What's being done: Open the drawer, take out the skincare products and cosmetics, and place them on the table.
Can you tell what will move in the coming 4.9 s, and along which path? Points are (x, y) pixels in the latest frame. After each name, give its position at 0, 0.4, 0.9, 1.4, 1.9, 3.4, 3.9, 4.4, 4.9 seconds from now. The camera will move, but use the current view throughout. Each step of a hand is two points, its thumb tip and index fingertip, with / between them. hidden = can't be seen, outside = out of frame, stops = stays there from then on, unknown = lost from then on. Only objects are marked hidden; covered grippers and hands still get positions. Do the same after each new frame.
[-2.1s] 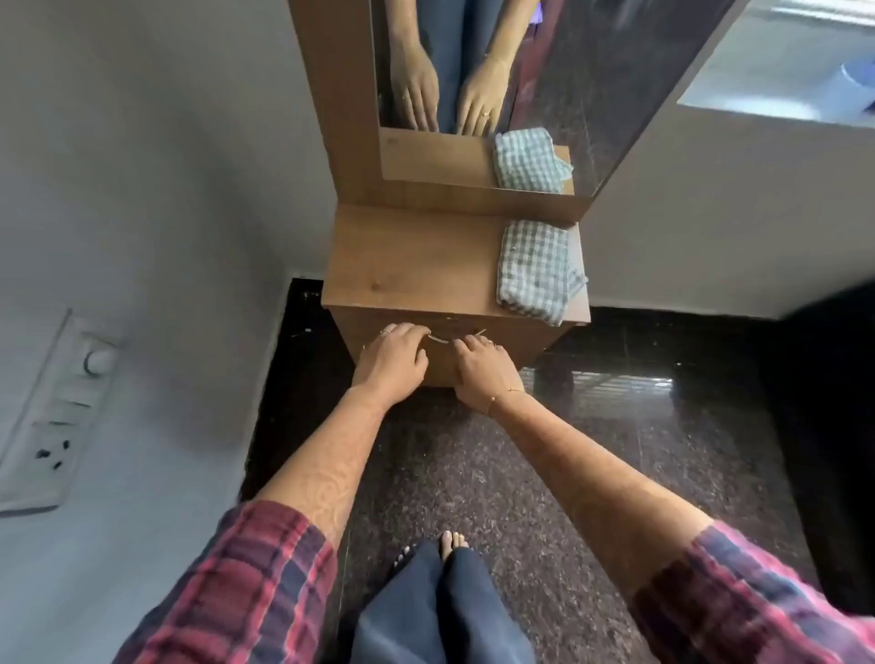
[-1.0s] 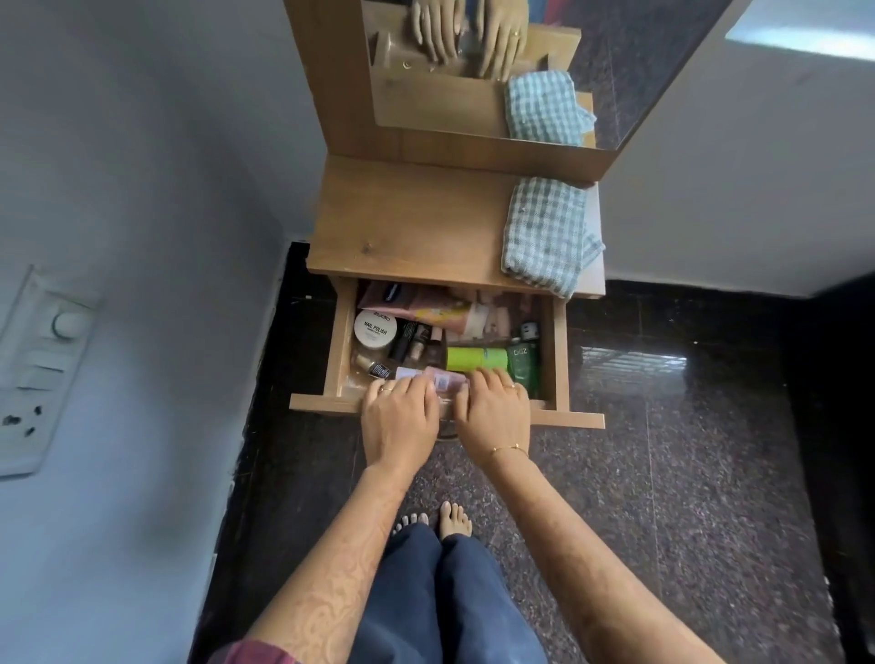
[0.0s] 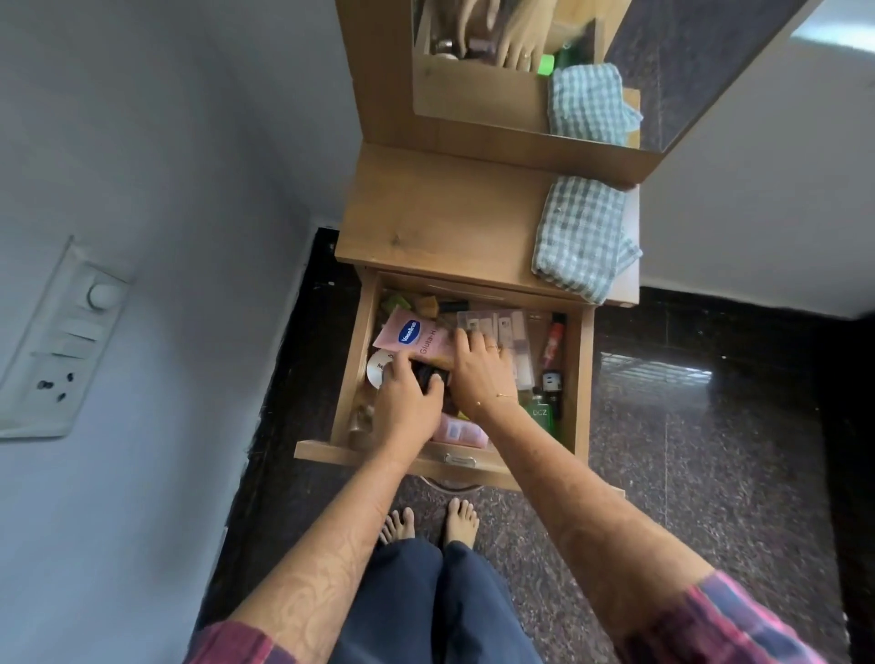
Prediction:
pink Vaseline lotion tube: (424, 340) (432, 318) (379, 81) (376, 105) stops
black makeup stick with pink top: (418, 383) (418, 383) (418, 383) (418, 383) (422, 374) (392, 316) (426, 172) (441, 151) (440, 155)
small rose-gold cosmetic bottle: (433, 391) (433, 391) (433, 391) (433, 391) (433, 391) (429, 358) (475, 198) (468, 166) (466, 169)
left hand: (434, 372)/(418, 353) (461, 342)/(405, 293) (392, 119)/(296, 29) (385, 168)/(289, 128) (404, 394)/(407, 356) (406, 312)/(391, 311) (444, 156)/(417, 146) (452, 148)/(438, 139) (420, 243)/(419, 212)
right hand: (453, 373)/(462, 332) (427, 355)/(459, 320) (374, 146)/(385, 120) (405, 198)/(425, 159) (449, 391)/(434, 373) (433, 368)/(432, 354) (459, 217)/(465, 208) (464, 187)/(465, 172) (463, 249)/(465, 228)

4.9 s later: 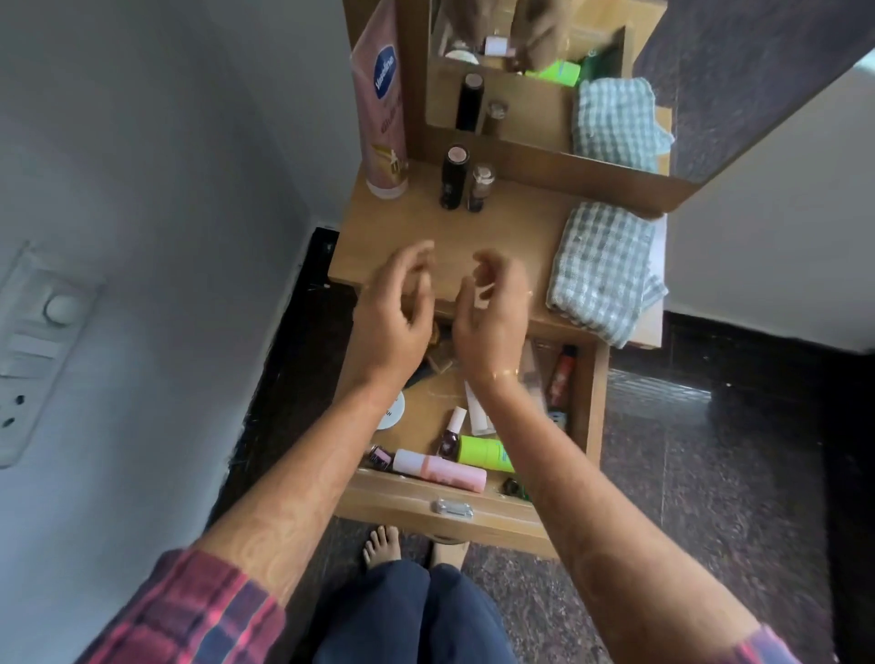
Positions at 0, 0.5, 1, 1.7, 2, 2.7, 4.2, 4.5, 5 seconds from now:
silver-capped nail polish: hidden hidden (407, 360) (413, 232) (419, 215) stops
green nail polish with black cap: (396, 333) (396, 333) (418, 343) (453, 259) (447, 212) (452, 203) stops
orange nail polish with black cap: (437, 335) (437, 335) (437, 335) (437, 335) (437, 335) hidden (463, 255) (480, 230) (485, 226)
beige nail polish with black cap: (433, 361) (433, 361) (433, 361) (433, 361) (433, 361) hidden (515, 243) (508, 224) (508, 225)
left hand: (426, 273)/(426, 238) (404, 351)/(387, 336) (407, 374)/(397, 368) (428, 245)/(414, 208) (429, 212)/(432, 197) (430, 327)/(437, 315) (467, 273)/(456, 246) (481, 248)/(474, 235) (442, 348)/(462, 325)
right hand: (473, 280)/(477, 257) (412, 353)/(417, 342) (445, 362)/(439, 357) (464, 224)/(476, 217) (448, 177)/(459, 163) (463, 310)/(458, 304) (503, 259)/(520, 229) (513, 243)/(514, 213) (464, 359)/(456, 346)

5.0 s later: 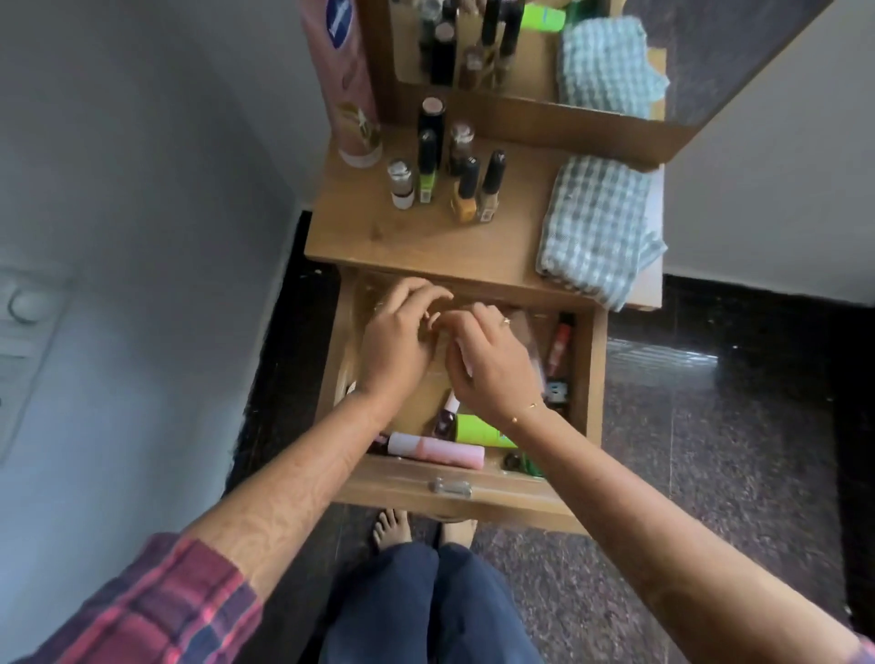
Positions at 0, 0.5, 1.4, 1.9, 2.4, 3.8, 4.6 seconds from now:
dark nail polish with white cap: (447, 418) (455, 400) (358, 209) (358, 192) stops
lime green bottle: (484, 431) (477, 436) (431, 259) (424, 206) stops
round white jar: (344, 416) (344, 416) (344, 416) (344, 416) hidden (505, 242) (501, 247)
pink bottle with white cap: (437, 450) (437, 450) (437, 450) (437, 450) (437, 450) (596, 179) (533, 157)
left hand: (429, 324)/(449, 298) (453, 392)/(443, 392) (368, 205)/(353, 199) (366, 204)/(350, 189) (407, 363)/(417, 345) (500, 270)/(512, 220) (500, 254)/(517, 216)
right hand: (452, 333)/(443, 319) (492, 431)/(487, 405) (408, 292)/(435, 244) (412, 234)/(434, 204) (420, 389)/(418, 374) (570, 196)/(595, 171) (530, 191)/(566, 162)

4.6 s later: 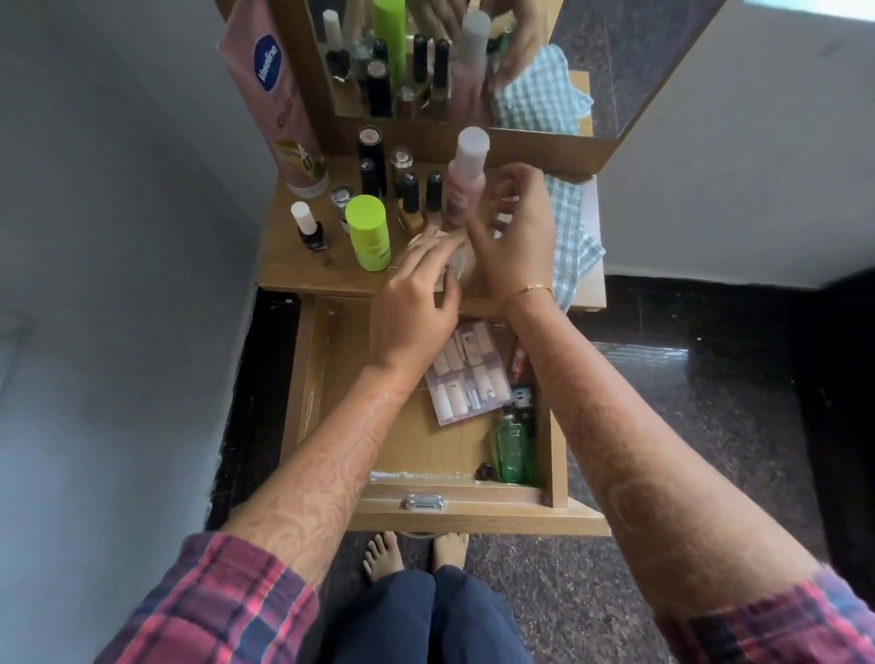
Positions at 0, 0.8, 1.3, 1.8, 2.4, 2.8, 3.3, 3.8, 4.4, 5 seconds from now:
clear box of press-on nails: (468, 372) (465, 369) (457, 363) (449, 378) (385, 379) (415, 360) (429, 351) (483, 345) (498, 286) (556, 267)
translucent dark green bottle: (513, 446) (506, 431) (510, 394) (512, 364) (476, 309) (537, 163) (499, 157) stops
folded checkered cloth: (567, 240) (567, 240) (567, 240) (567, 240) (567, 240) (567, 240) (567, 240) (587, 237) (580, 231) (604, 245)
left hand: (446, 270)/(458, 233) (455, 390)/(425, 362) (458, 361)/(411, 352) (437, 354)/(412, 359) (339, 353)/(355, 354) (369, 325)/(381, 336) (389, 314)/(398, 323) (446, 303)/(459, 313) (446, 276)/(451, 269) (467, 279)/(443, 252)
right hand: (469, 209)/(499, 180) (505, 444)/(525, 429) (483, 401)/(513, 389) (486, 370)/(510, 367) (439, 321)/(480, 288) (515, 187)/(551, 151) (486, 183)/(496, 142) (547, 261)/(551, 207) (563, 243)/(553, 219) (586, 247)/(584, 288)

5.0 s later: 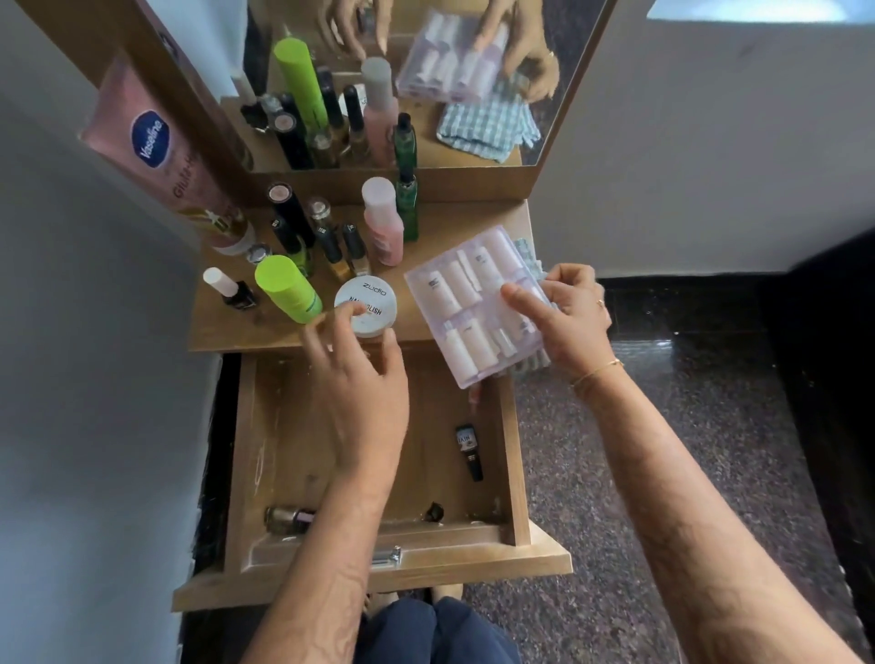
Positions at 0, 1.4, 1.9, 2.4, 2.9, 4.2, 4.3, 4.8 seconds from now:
round white jar: (365, 305) (422, 299) (421, 288) (424, 286) (422, 282) stops
clear box of press-on nails: (480, 305) (427, 293) (422, 284) stops
folded checkered cloth: (530, 274) (530, 274) (530, 274) (520, 247) (504, 222) (508, 260) stops
small black bottle with blue-white label: (469, 449) (469, 449) (469, 449) (469, 449) (469, 449) hidden hidden (338, 285)
left hand: (390, 328)/(363, 303) (437, 326)/(401, 269) (434, 314)/(402, 259) (436, 310)/(401, 259) (435, 307)/(400, 264) (426, 417)/(431, 416) (414, 412)/(421, 412) (319, 370)/(331, 368)
right hand: (505, 284)/(517, 319) (450, 350)/(477, 298) (435, 335)/(479, 282) (456, 346)/(495, 250) (488, 280)/(496, 254) (458, 445)/(455, 418) (453, 447)/(448, 425) (345, 280)/(333, 258)

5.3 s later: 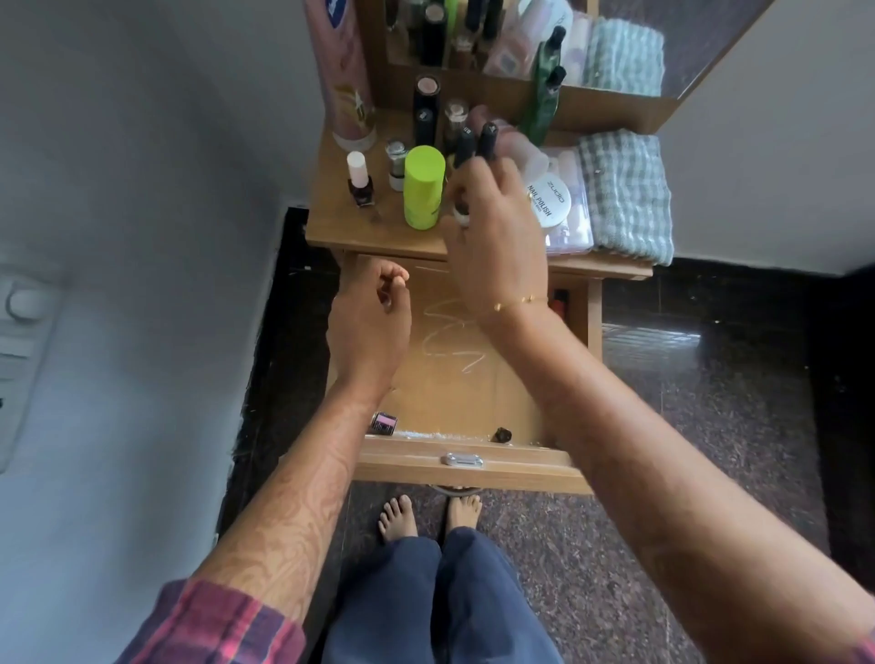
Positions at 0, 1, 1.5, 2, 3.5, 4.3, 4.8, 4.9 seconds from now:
gold glitter nail polish: (383, 423) (378, 339) (326, 216) (333, 207) (328, 192) stops
red lip balm tube with black cap: (558, 304) (558, 304) (558, 304) (558, 304) (534, 358) (439, 228) (445, 219) (447, 218)
small clear vial with dark cap: hidden (533, 297) (533, 297) (533, 297) (514, 330) (448, 258) (390, 195) (390, 193)
left hand: (395, 278)/(406, 278) (336, 331)/(339, 319) (344, 223)/(342, 200) (355, 232)/(314, 188) (502, 331)/(506, 322) (375, 206)/(387, 185) (395, 204)/(392, 163) (401, 216)/(393, 163)
right hand: (464, 212)/(461, 186) (367, 340)/(384, 328) (341, 221)/(368, 178) (386, 284)/(398, 263) (538, 365)/(539, 349) (462, 212)/(445, 185) (469, 208)/(455, 169) (470, 206)/(456, 163)

